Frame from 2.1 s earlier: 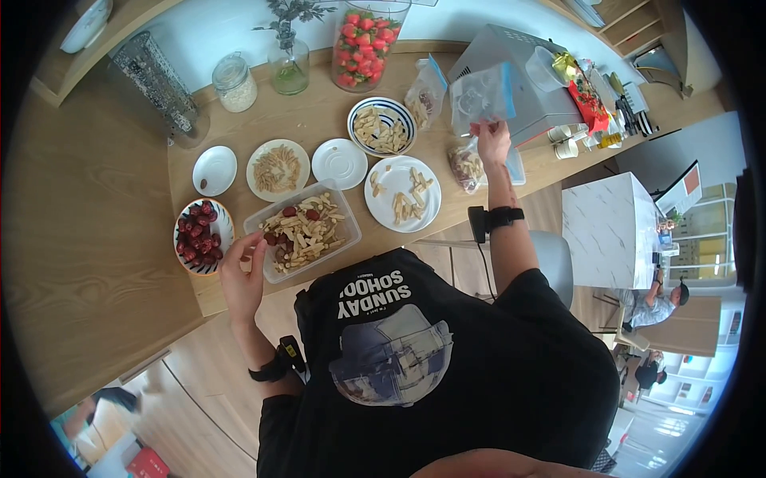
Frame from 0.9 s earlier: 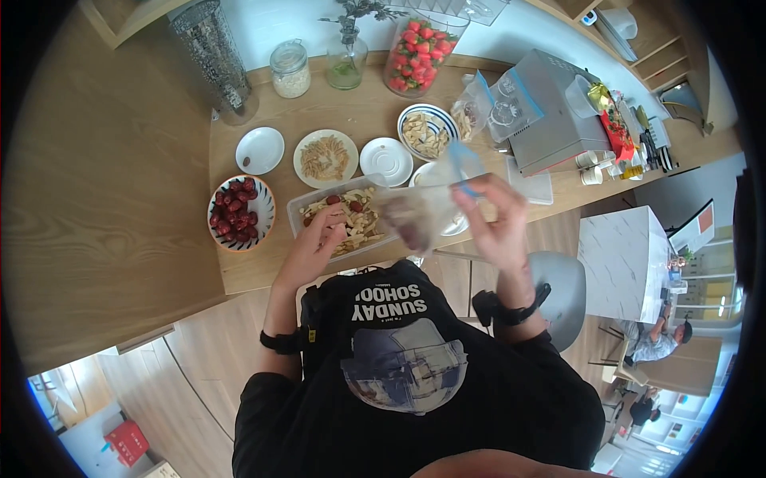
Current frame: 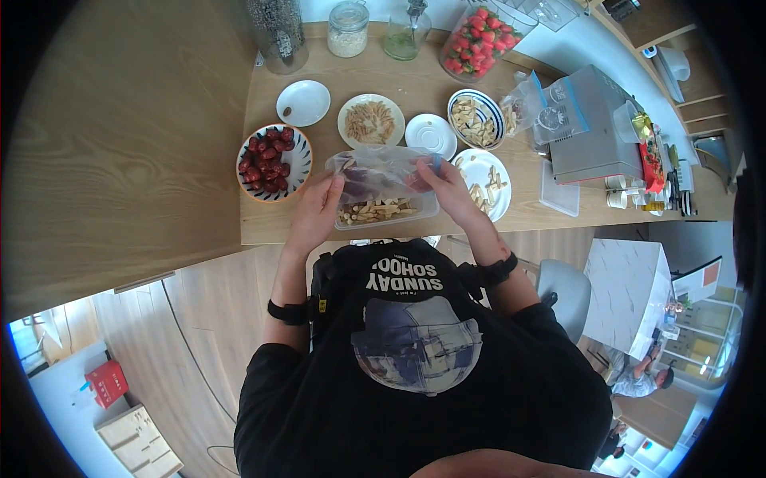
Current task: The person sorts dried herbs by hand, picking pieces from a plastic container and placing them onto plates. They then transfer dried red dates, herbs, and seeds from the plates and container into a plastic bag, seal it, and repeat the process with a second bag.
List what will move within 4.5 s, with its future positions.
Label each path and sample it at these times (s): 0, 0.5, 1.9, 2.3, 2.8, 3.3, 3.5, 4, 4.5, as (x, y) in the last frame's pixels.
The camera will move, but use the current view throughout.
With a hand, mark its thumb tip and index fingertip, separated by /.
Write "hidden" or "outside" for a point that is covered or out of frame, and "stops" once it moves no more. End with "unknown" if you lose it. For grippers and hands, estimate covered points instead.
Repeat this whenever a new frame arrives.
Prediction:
plain clear zip bag with blue seal: (381, 174) (388, 178) (395, 170) (397, 168) (369, 142) (380, 180) (391, 191) (556, 168) (565, 171)
left hand: (340, 178)/(339, 189) (355, 174)/(354, 171) (365, 175)/(365, 165) (365, 171)/(368, 159) (306, 151)/(311, 146) (310, 165)/(319, 156) (327, 169)/(331, 166) (316, 163)/(319, 160) (304, 178)/(308, 176)
right hand: (420, 163)/(411, 165) (428, 169)/(414, 174) (425, 183)/(416, 185) (429, 181)/(417, 184) (416, 203)/(408, 175) (429, 191)/(425, 194) (442, 196)/(438, 196) (579, 191)/(579, 191) (581, 188)/(596, 185)

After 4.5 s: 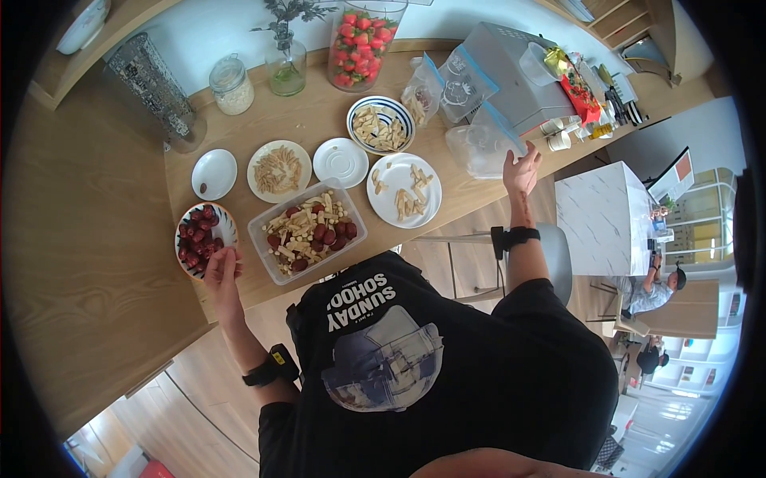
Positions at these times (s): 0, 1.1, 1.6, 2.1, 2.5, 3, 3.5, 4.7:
clear zip bag with white print and blue seal: (423, 93) (435, 77) (297, 182) (278, 216) (269, 222) (272, 230) (279, 226) (298, 213)
left hand: (229, 253)/(232, 249) (225, 318)/(224, 311) (272, 239)/(281, 225) (266, 253)/(258, 235) (259, 259)/(256, 245) (257, 260)/(250, 244) (267, 254)/(251, 229) (255, 247)/(252, 241)
right hand: (510, 151)/(524, 142) (444, 66)/(450, 71) (351, 158)/(350, 154) (325, 205)/(323, 186) (306, 212)/(309, 189) (318, 221)/(324, 213) (322, 213)/(319, 217) (336, 206)/(333, 216)

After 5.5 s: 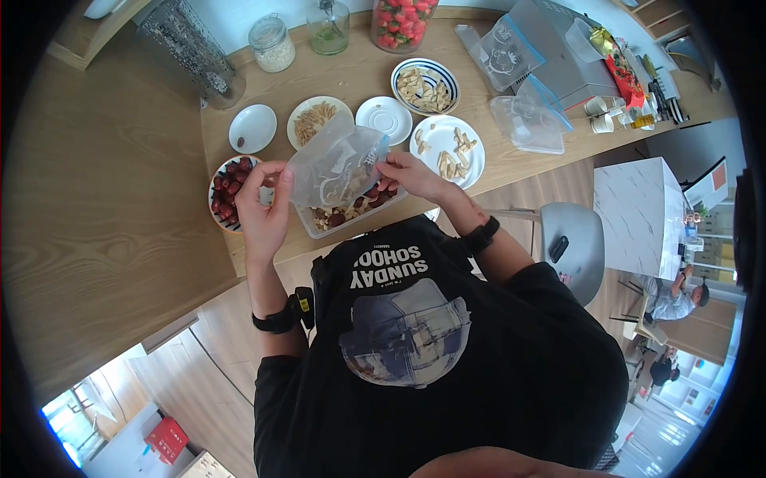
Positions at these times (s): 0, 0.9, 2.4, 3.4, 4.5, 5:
clear zip bag with white print and blue seal: (336, 165) (316, 157) (502, 86) stops
clear rectangular plastic container of herbs and dates: (349, 195) (349, 195) (349, 195) (349, 195) (347, 186) (376, 182)
left hand: (289, 174)/(288, 172) (288, 195)/(285, 178) (295, 210)/(293, 220) stops
right hand: (378, 166)/(375, 174) (376, 149)/(372, 135) (499, 143)/(503, 146) (493, 153)/(496, 160) (399, 174)/(398, 161) (433, 177)/(430, 163)

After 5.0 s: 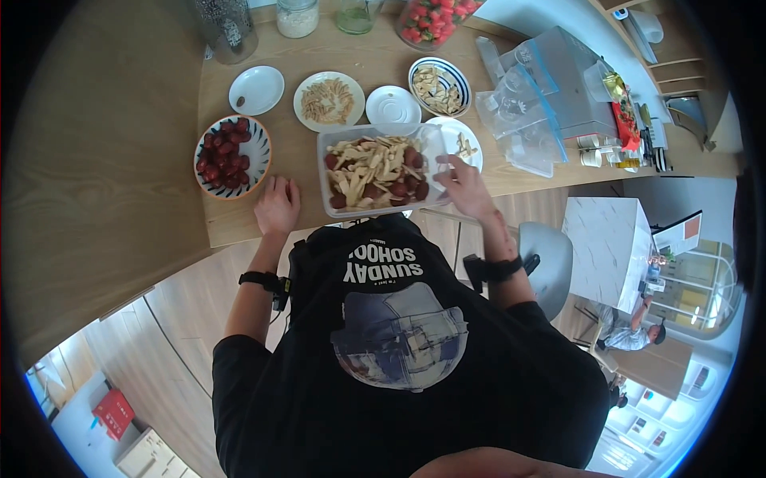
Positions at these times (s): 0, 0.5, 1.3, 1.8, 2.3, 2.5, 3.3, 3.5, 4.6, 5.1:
clear rectangular plastic container of herbs and dates: (381, 170) (364, 169) (379, 180) (359, 173) (362, 165) (359, 172) (351, 175) stops
right hand: (441, 176)/(438, 162) (426, 182)/(421, 168) (435, 180)/(433, 168) (421, 179)/(418, 164) (422, 176)/(418, 163) (415, 177)/(413, 166) (406, 177)/(411, 156) (395, 170)/(401, 148) (376, 200)/(378, 171) (369, 200)/(377, 179)

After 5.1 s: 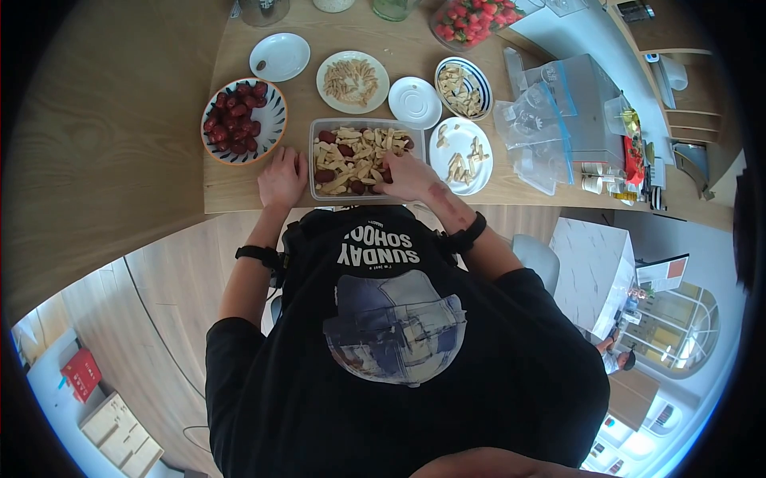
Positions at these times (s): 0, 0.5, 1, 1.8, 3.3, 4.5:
right hand: (380, 188)/(390, 168) (379, 187)/(389, 177) (384, 185)/(387, 178) (387, 180)/(383, 171) (401, 163)/(395, 149) (407, 180)/(404, 177)

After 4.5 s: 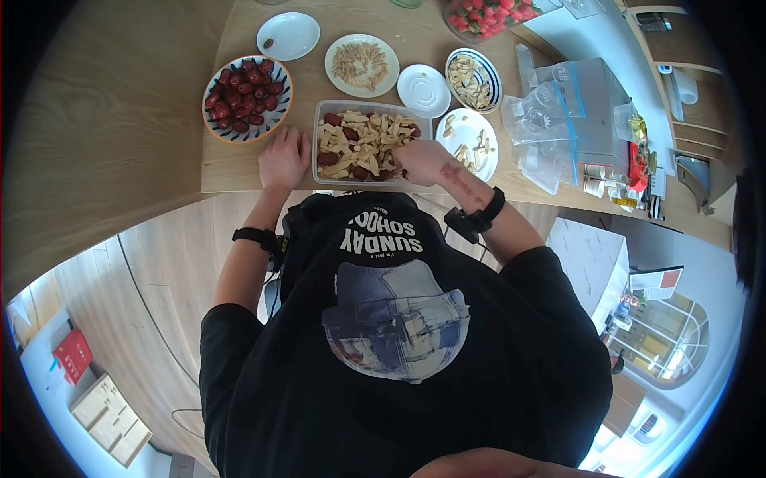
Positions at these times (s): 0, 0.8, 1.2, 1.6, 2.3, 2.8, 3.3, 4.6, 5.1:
handful of dried red dates: hidden (326, 157) (332, 125) (328, 129) (335, 136) (283, 111) (250, 122) hidden hidden
dried red date: hidden hidden hidden hidden hidden hidden (341, 132) (351, 142) (349, 147)
right hand: (412, 168)/(409, 165) (328, 170)/(328, 149) (334, 135)/(340, 121) (327, 136)/(330, 121) (332, 149)/(329, 127) (273, 96)/(267, 106) (299, 99)/(292, 101) (359, 148)/(354, 137) (359, 156)/(352, 143)

